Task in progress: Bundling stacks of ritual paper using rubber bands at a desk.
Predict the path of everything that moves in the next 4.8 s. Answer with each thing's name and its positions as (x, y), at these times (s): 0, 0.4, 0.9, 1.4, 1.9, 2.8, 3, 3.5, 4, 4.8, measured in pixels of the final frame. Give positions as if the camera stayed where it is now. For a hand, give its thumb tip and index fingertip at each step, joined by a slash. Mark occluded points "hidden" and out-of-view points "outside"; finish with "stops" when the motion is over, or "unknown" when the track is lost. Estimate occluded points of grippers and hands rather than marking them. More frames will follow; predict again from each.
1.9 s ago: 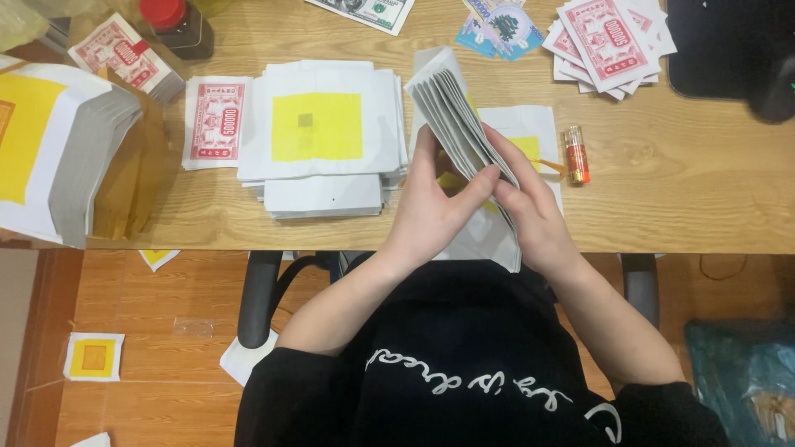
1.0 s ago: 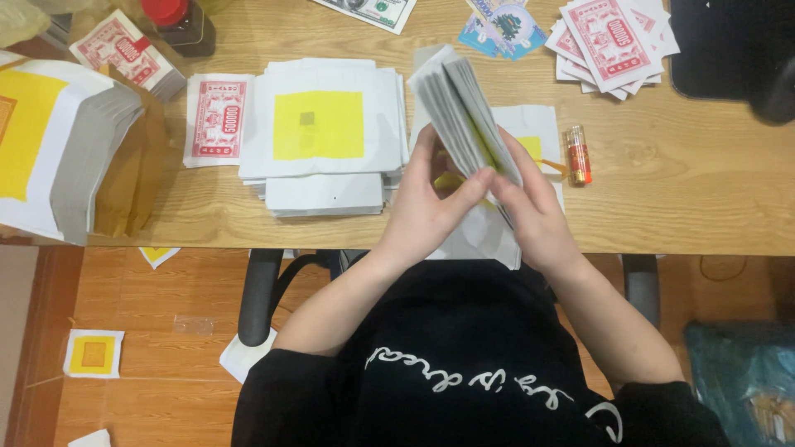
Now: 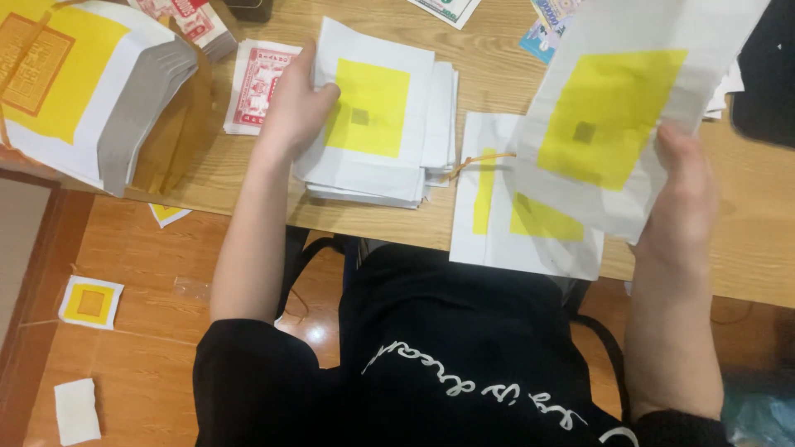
white ritual paper stack with yellow square: (368, 112) (357, 178) stops
white ritual paper stack with yellow square: (611, 118) (358, 90) (365, 103) stops
white ritual paper stack with yellow square: hidden hidden hidden hidden hidden (542, 219) (552, 221) (561, 235) (570, 243) (602, 213)
white ritual paper stack with yellow square: (547, 214) (547, 214) (547, 214) (579, 196) (596, 202) (561, 217) (575, 219) (592, 238) (612, 262) (698, 241)
left hand: (328, 88)/(314, 38) (255, 37)/(311, 82) (291, 91)/(279, 71) (504, 263)/(521, 233) (502, 204)/(508, 183) (479, 179)/(497, 207) (492, 200)/(514, 216) (524, 244)/(538, 211) (517, 240)/(526, 176) (611, 273)/(603, 172)
right hand: (662, 128)/(651, 108) (369, 146)/(329, 101) (417, 167)/(406, 109) (568, 271)/(568, 239) (548, 285)/(552, 239) (561, 241)/(572, 232) (578, 234)/(588, 238) (654, 227)/(634, 258) (638, 254)/(632, 212) (601, 225)/(619, 177)

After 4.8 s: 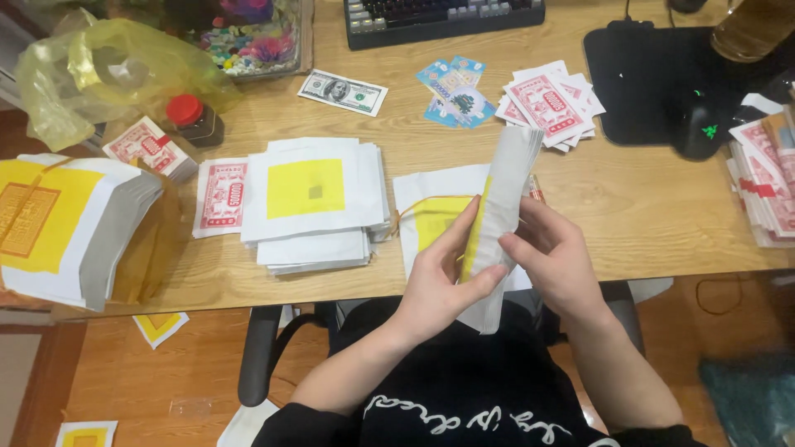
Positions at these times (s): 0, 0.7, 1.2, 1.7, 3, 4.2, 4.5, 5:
white ritual paper stack with yellow square: (489, 227) (499, 229) (497, 229) (497, 231) (485, 232) (316, 242) stops
white ritual paper stack with yellow square: (501, 225) (508, 229) (508, 230) (508, 232) (500, 235) (351, 98) (308, 192) (309, 190)
left hand: (504, 272)/(478, 196) (507, 258)/(493, 196) (505, 263)/(489, 198) (503, 264)/(490, 201) (491, 256)/(484, 199) (222, 163)/(225, 156) (251, 187)/(251, 192) (307, 236)/(306, 222)
right hand: (495, 238)/(499, 197) (501, 224)/(506, 199) (500, 229)/(505, 200) (499, 232)/(505, 202) (494, 233)/(502, 202) (353, 149)/(333, 132) (307, 239)/(283, 221) (458, 210)/(446, 195)

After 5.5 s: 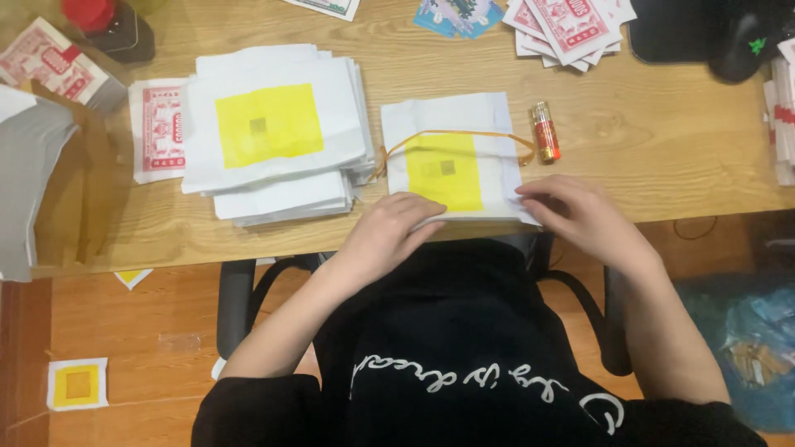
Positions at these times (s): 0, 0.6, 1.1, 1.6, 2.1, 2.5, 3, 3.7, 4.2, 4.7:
white ritual paper stack with yellow square: (445, 171) (462, 189) (654, 166) (724, 188) (633, 141) (503, 188) (497, 173) (501, 171) (495, 174) (492, 174)
white ritual paper stack with yellow square: (445, 171) (467, 195) (659, 177) (729, 200) (649, 146) (513, 196) (519, 179) (533, 180) (531, 184) (531, 187)
white wrapper sheet with orange tie: hidden (481, 255) (508, 229) (365, 281) hidden hidden hidden hidden hidden hidden
left hand: (438, 227)/(445, 215) (425, 232)/(420, 188) (449, 254)/(474, 221) (241, 329)/(276, 281) unknown
right hand: (529, 207)/(517, 192) (516, 207)/(512, 190) (716, 124)/(702, 114) outside (709, 92)/(704, 77) (559, 127)/(556, 115) (478, 232)/(512, 111) (481, 230)/(523, 98) (488, 217)/(513, 111) (516, 213)/(512, 114)

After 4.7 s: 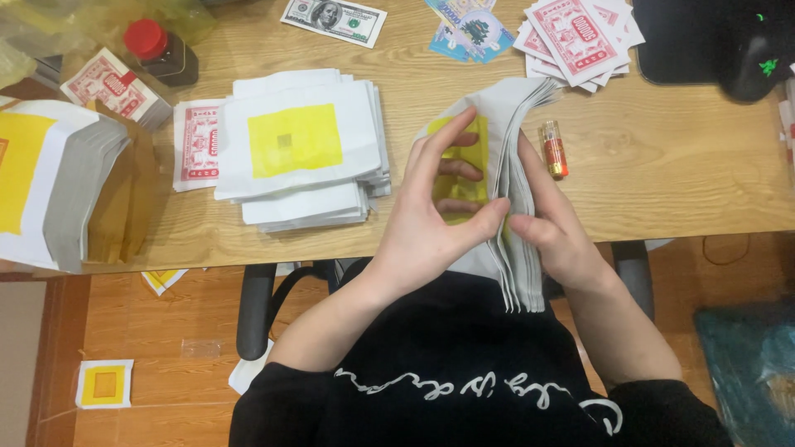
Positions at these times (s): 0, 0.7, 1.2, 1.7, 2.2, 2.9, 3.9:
white ritual paper stack with yellow square: (488, 179) (481, 178) (480, 177) (479, 177) (477, 177) stops
white ritual paper stack with yellow square: (517, 186) (509, 186) (508, 186) (506, 184) (504, 184) (503, 185) (498, 182)
right hand: (510, 215)/(510, 126) (485, 212)/(502, 133) (502, 214)/(503, 138) (499, 210)/(501, 139) (493, 212)/(498, 138) (487, 208)/(492, 136) (494, 206)/(489, 144)

